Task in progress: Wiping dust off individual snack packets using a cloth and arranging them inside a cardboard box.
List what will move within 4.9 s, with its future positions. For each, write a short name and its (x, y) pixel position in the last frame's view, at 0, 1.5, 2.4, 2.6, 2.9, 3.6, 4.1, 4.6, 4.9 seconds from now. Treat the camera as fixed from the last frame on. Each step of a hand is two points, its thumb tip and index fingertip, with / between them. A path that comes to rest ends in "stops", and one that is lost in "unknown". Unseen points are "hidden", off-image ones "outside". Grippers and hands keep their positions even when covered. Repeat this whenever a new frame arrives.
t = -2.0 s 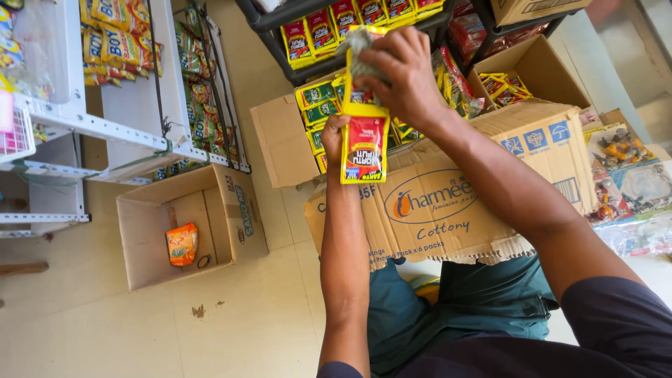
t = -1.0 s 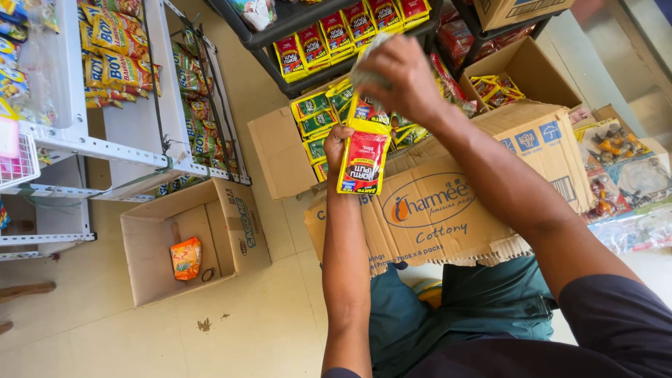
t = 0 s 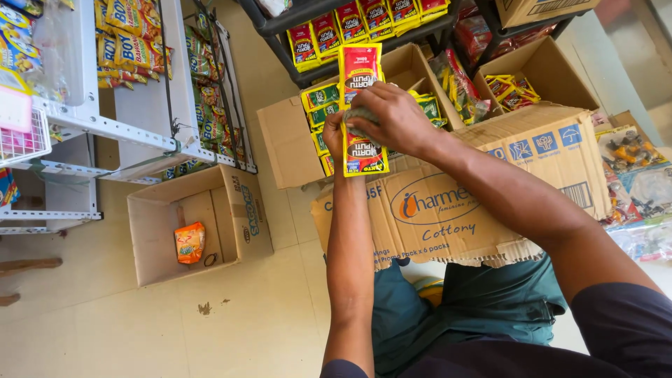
strip of red and yellow sachets: (362, 105) (384, 116) (369, 121) (375, 117) (375, 117) (373, 115) (372, 113) (379, 118) (381, 121)
grey cloth: (360, 118) (389, 69) (367, 103) (368, 79) (424, 37) (389, 72) (397, 43) (370, 68) (392, 47)
left hand: (339, 111)/(353, 98) (372, 133)/(391, 103) (354, 119)/(367, 89) (367, 123)/(384, 97) (362, 125)/(389, 84) (361, 120)/(375, 103) (360, 121)/(379, 99) (368, 127)/(389, 102) (370, 130)/(392, 106)
right hand: (351, 125)/(360, 106) (374, 68)/(392, 51) (370, 123)/(352, 82) (372, 92)/(361, 53) (442, 20)/(421, 13) (389, 66)/(389, 47) (397, 51)/(403, 29) (382, 76)/(365, 55) (409, 62)/(396, 31)

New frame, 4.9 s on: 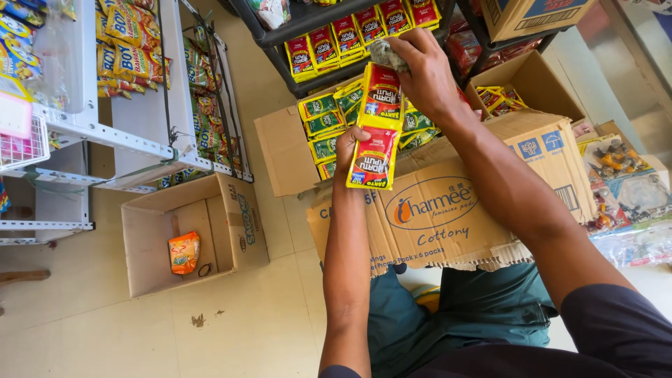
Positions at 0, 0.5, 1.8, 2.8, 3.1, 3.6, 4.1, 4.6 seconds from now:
strip of red and yellow sachets: (377, 126) (379, 124) (358, 127) (330, 116) (332, 118) (334, 119) (330, 123) (325, 129)
grey cloth: (386, 55) (394, 58) (357, 115) (380, 145) (383, 147) (356, 163) (387, 131) (367, 139)
left hand: (366, 135)/(388, 112) (365, 144)/(383, 109) (343, 123)/(354, 101) (314, 126)/(329, 81) (315, 124)/(327, 87) (323, 121)/(335, 90) (313, 124)/(327, 90) (306, 126)/(317, 99)
right hand: (403, 69)/(390, 40) (399, 65)/(391, 45) (369, 125)/(354, 105) (375, 151)/(360, 139) (381, 158)/(369, 149) (363, 170)/(346, 154) (389, 117)/(376, 113) (355, 155)/(359, 139)

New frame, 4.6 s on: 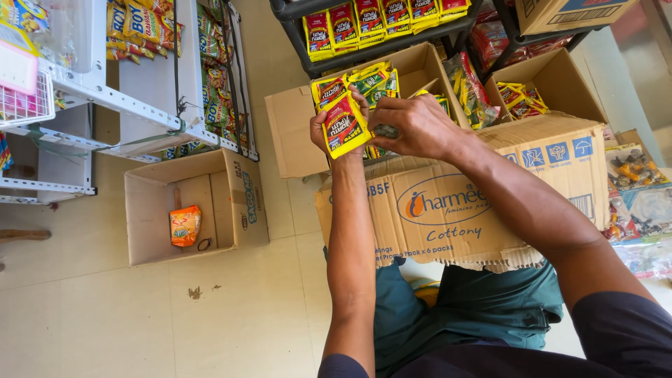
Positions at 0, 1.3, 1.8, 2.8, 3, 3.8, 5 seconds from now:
strip of red and yellow sachets: (340, 116) (353, 109) (400, 90) (385, 112) (382, 113) (375, 101) (383, 117)
grey cloth: (385, 130) hidden (467, 91) (431, 74) (417, 43) (379, 137) (387, 76)
left hand: (322, 111)/(334, 84) (336, 101)/(356, 91) (350, 87)/(360, 76) (360, 89)/(397, 75) (355, 87)/(386, 70) (344, 84)/(386, 61) (371, 95)/(387, 88)
right hand: (372, 146)/(377, 129) (384, 115)/(372, 105) (427, 36)/(419, 25) (408, 41)/(408, 44) (420, 2)/outside (387, 151)/(362, 124) (392, 73)/(383, 49)

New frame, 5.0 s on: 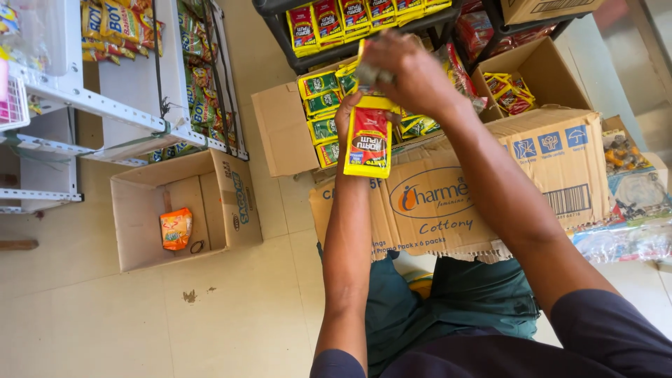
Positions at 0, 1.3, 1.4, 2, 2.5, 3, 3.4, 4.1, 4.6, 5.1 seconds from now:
grey cloth: (373, 71) (384, 69) (389, 58) (399, 42) (362, 81) (412, 53) (390, 64) (393, 64) (366, 79) (389, 53)
left hand: (357, 91)/(374, 83) (358, 98)/(380, 82) (354, 96)/(373, 81) (367, 99)/(394, 85) (344, 95)/(359, 83) (342, 90)/(367, 82) (359, 92)/(379, 88) (355, 90)/(389, 84) (344, 98)/(367, 89) (351, 102)/(383, 90)
right hand: (377, 68)/(367, 44) (382, 73)/(375, 47) (369, 100)/(365, 72) (385, 70)/(401, 26) (363, 91)/(368, 76) (417, 27)/(409, 25) (384, 59)/(411, 26) (390, 56)/(400, 40) (383, 75)/(375, 45) (394, 72)/(387, 55)

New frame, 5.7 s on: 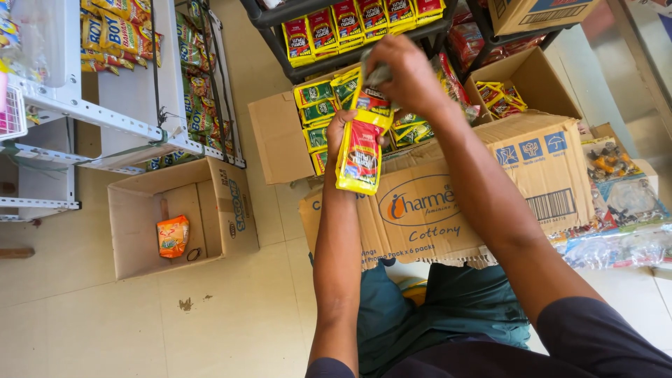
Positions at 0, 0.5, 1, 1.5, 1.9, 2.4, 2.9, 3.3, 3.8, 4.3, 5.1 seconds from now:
strip of red and yellow sachets: (365, 124) (373, 129) (354, 117) (337, 121) (346, 123) (344, 118) (342, 134) (340, 131) (334, 124) (323, 116) (336, 127)
grey cloth: (378, 71) (387, 64) (390, 52) (346, 141) (345, 118) (352, 133) (351, 130) (354, 117) (361, 126) (353, 136) (354, 134)
left hand: (352, 111)/(376, 93) (364, 112)/(386, 98) (336, 101)/(364, 82) (324, 114)/(343, 99) (318, 102)/(336, 89) (325, 104)/(347, 89) (316, 114)/(326, 100) (309, 116)/(323, 96) (304, 107)/(324, 91) (296, 101)/(316, 77) (313, 106)/(332, 92)
right hand: (374, 90)/(370, 78) (381, 79)/(375, 63) (400, 54)/(394, 35) (352, 149)/(333, 144) (353, 133)/(333, 118) (362, 145)/(340, 131) (356, 137)/(341, 123) (363, 116)/(347, 116) (354, 136)/(347, 127) (350, 154)/(338, 137) (349, 139)/(349, 132)

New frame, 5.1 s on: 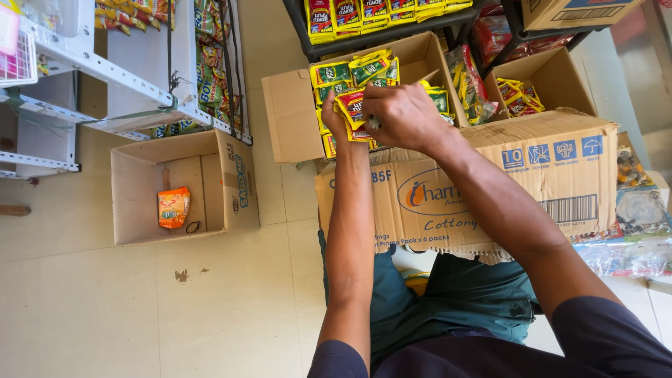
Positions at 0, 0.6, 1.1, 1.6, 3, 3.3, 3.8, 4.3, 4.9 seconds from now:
strip of red and yellow sachets: (352, 113) (344, 107) (346, 92) (319, 96) (409, 139) (417, 134) (389, 36) (384, 81) (406, 114)
grey cloth: (374, 122) (373, 116) (405, 119) (406, 139) (444, 99) (462, 66) (494, 7) (440, 129) (397, 46)
left hand: (329, 91)/(350, 78) (322, 87)/(343, 80) (303, 94)/(325, 62) (269, 88)/(295, 50) (411, 84)/(436, 98) (413, 88)/(445, 88) (407, 77)/(425, 55) (345, 60)/(393, 34) (374, 66)/(418, 56)
right hand: (367, 127)/(369, 120) (369, 118)/(368, 108) (378, 84)/(386, 83) (369, 123)/(374, 122) (415, 75)/(392, 66) (440, 71)/(446, 72) (440, 18)/(440, 8) (429, 86)/(415, 90) (397, 86)/(386, 56)

